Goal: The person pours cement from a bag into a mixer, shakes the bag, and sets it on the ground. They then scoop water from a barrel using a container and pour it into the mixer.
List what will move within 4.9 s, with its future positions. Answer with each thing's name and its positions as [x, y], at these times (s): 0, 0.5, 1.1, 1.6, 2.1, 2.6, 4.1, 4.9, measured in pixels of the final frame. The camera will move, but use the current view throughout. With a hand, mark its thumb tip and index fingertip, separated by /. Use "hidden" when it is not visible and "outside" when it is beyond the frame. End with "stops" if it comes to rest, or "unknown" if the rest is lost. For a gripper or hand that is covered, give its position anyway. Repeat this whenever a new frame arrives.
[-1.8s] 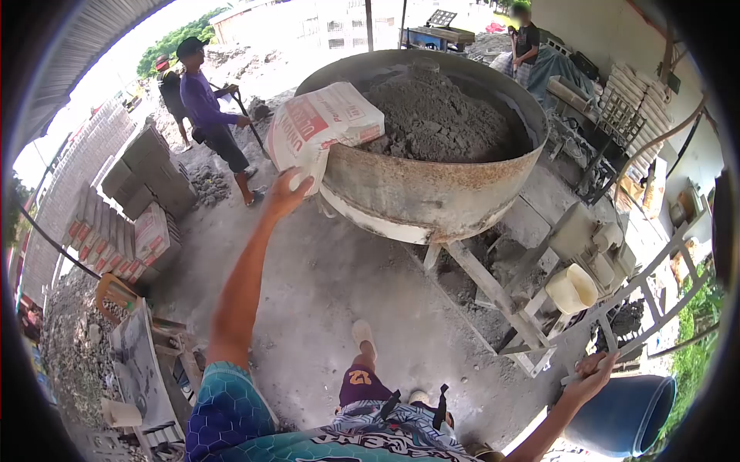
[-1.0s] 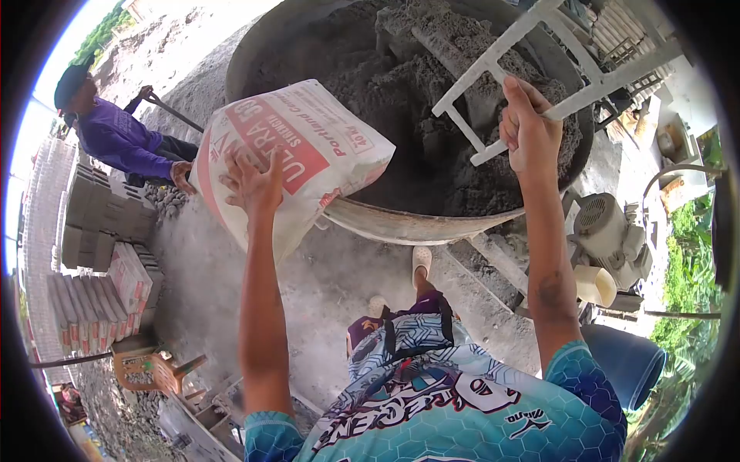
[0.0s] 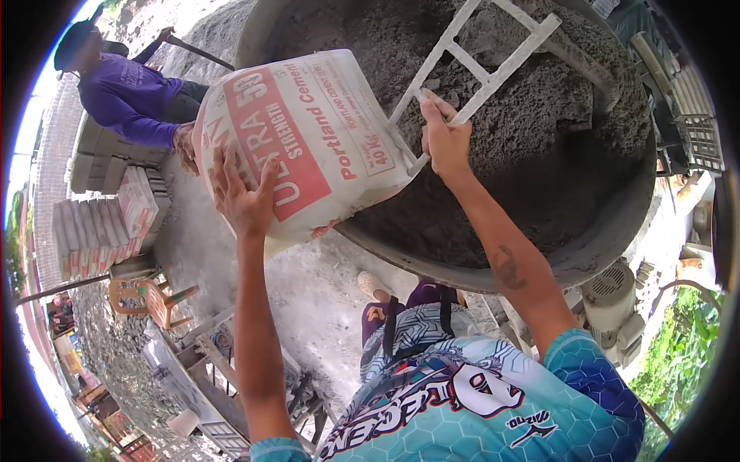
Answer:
white and red cement bag: [301, 144] [301, 140] [297, 151] [296, 153] [291, 158] [292, 157] [306, 139] [306, 137]
ladder-shaped metal frame: [472, 72] [448, 65] [478, 89] [482, 110] [485, 115] [476, 115] [531, 51] [449, 48]
left hand: [273, 164]/[229, 145] [279, 150]/[225, 140] [280, 152]/[225, 142] [282, 152]/[224, 144] [280, 153]/[225, 146] [280, 154]/[223, 145] [276, 147]/[234, 131] [283, 152]/[240, 130]
right hand: [429, 94]/[424, 88] [417, 102]/[417, 93] [430, 122]/[427, 113] [432, 142]/[430, 129] [435, 141]/[432, 131] [433, 142]/[432, 130] [480, 64]/[471, 51] [429, 62]/[423, 56]

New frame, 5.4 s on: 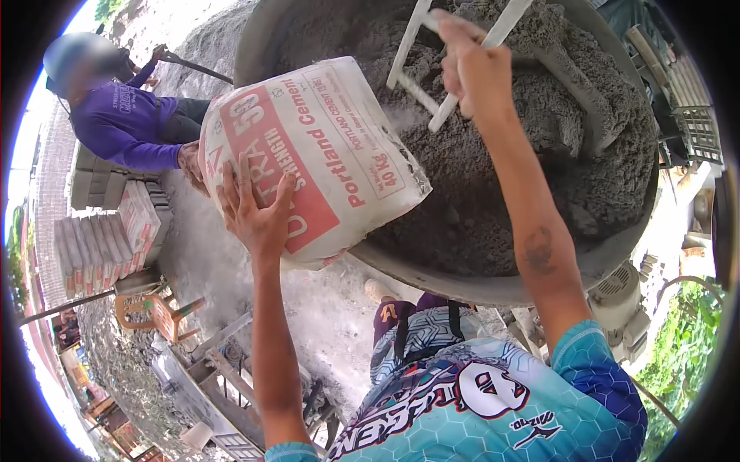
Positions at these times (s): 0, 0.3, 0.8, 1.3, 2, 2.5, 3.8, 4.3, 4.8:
white and red cement bag: [310, 159] [305, 160] [301, 159] [300, 157] [295, 160] [298, 165] [288, 178] [289, 173] [283, 187]
ladder-shaped metal frame: [453, 46] [417, 59] [409, 36] [409, 6] outside [389, 18] [544, 54] [419, 23] [378, 47]
left hand: [291, 181]/[241, 157] [289, 180]/[241, 157] [290, 181]/[241, 155] [289, 180]/[242, 155] [289, 178]/[240, 154] [290, 180]/[241, 155] [300, 179]/[275, 138] [295, 178]/[269, 138] [316, 179]/[293, 140]
right hand: [444, 21]/[432, 22] [397, 82]/[392, 75] [387, 59]/[382, 55] [387, 12]/[381, 9] outside [381, 13]/[371, 22] [468, 97]/[458, 75] [397, 4]/[393, 10] [366, 69]/[365, 74]

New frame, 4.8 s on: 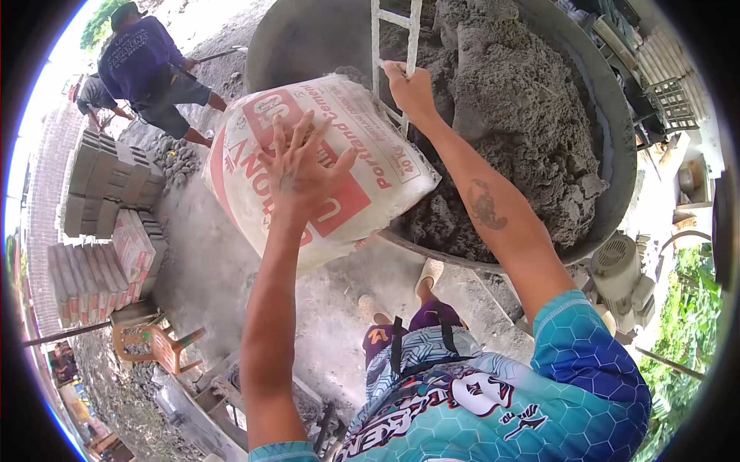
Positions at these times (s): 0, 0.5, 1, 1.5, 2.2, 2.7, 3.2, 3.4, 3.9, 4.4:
white and red cement bag: [318, 167] [354, 146] [351, 153] [356, 156] [351, 160] [341, 142] [332, 140] [328, 139] [324, 141] [335, 140]
ladder-shaped metal frame: [395, 46] [432, 54] [501, 78] [490, 105] [474, 120] [455, 52] [388, 24] [390, 30] [363, 17] [409, 9]
right hand: [387, 65]/[383, 70] [418, 68]/[407, 72] [477, 94]/[479, 109] [474, 124]/[462, 127] [468, 143]/[457, 142] [444, 72]/[433, 74] [389, 29]/[382, 36] [383, 24]/[377, 30] outside outside

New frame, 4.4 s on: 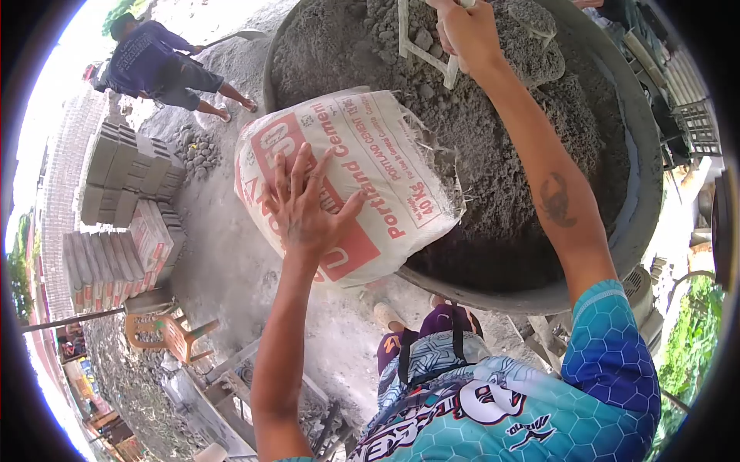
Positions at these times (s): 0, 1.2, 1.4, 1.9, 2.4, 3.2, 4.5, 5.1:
white and red cement bag: [347, 185] [350, 190] [339, 195] [350, 186] [349, 187] [357, 189] [363, 211] [361, 231]
ladder-shaped metal frame: [430, 40] [442, 38] [435, 41] [407, 41] [401, 43] [393, 61] [525, 150] [532, 185]
left hand: [354, 199]/[331, 157] [355, 197]/[331, 157] [356, 195]/[337, 157] [352, 198]/[334, 160] [349, 201]/[333, 163] [351, 196]/[337, 159] [356, 201]/[336, 174] [403, 253]/[390, 221]
right hand: outside/[421, 3] [440, 23]/[430, 21] [441, 6]/[425, 10] [401, 53]/[392, 54] [395, 53]/[389, 67] [393, 53]/[388, 67] [493, 173]/[483, 172] [489, 201]/[483, 216]

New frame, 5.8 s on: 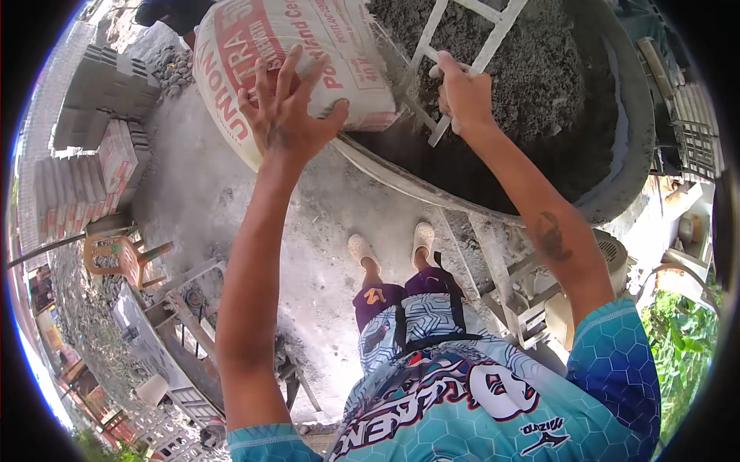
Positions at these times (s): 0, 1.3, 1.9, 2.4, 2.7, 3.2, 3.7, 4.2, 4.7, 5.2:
white and red cement bag: [291, 72] [299, 52] [317, 49] [316, 49] [318, 50] [320, 51] [319, 50] [326, 54] [317, 47] [263, 73]
ladder-shaped metal frame: [462, 46] [515, 23] [482, 32] [451, 51] [469, 45] [462, 42] [459, 55] [476, 41] [504, 32] [626, 89]
left hand: [340, 104]/[326, 61] [349, 99]/[327, 41] [342, 88]/[339, 49] [341, 89]/[341, 49] unknown
right hand: [443, 50]/[435, 70] [480, 43]/[470, 70] [471, 25]/[461, 41] [440, 48]/[435, 66] [466, 28]/[456, 42] [451, 36]/[445, 52] [436, 60]/[431, 77] [469, 29]/[462, 44] [499, 20]/[495, 37] [600, 109]/[580, 130]

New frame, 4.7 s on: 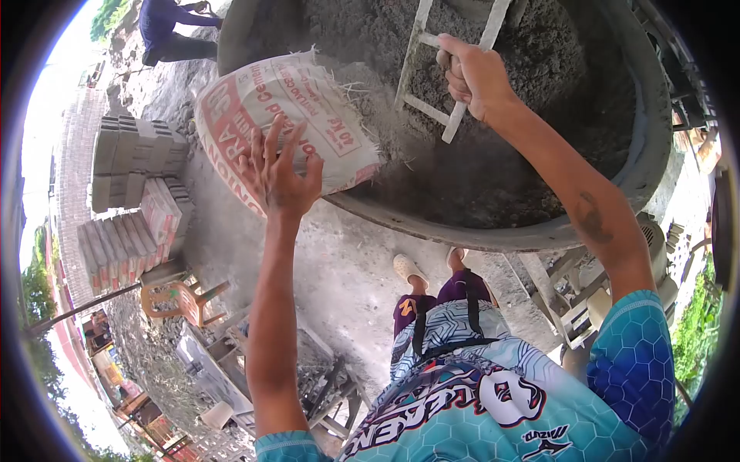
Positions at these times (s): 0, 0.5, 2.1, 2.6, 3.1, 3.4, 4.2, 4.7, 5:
white and red cement bag: [286, 129] [249, 165] [228, 174] [227, 165] [250, 169] [285, 154] [260, 160] [242, 165] [234, 152]
ladder-shaped metal frame: [451, 52] [576, 103] [378, 386] [342, 342] [351, 391] [335, 407] hidden hidden hidden
left hand: [311, 160]/[302, 126] [290, 160]/[261, 148] [254, 187]/[220, 136] [257, 180]/[249, 117] [268, 171]/[258, 112] [290, 136]/[286, 90] unknown
right hand: [442, 40]/[444, 62] [543, 143]/[526, 173] [388, 388]/[377, 388] [345, 345]/[342, 347] [321, 385]/[317, 384] [324, 394]/[316, 389] unknown

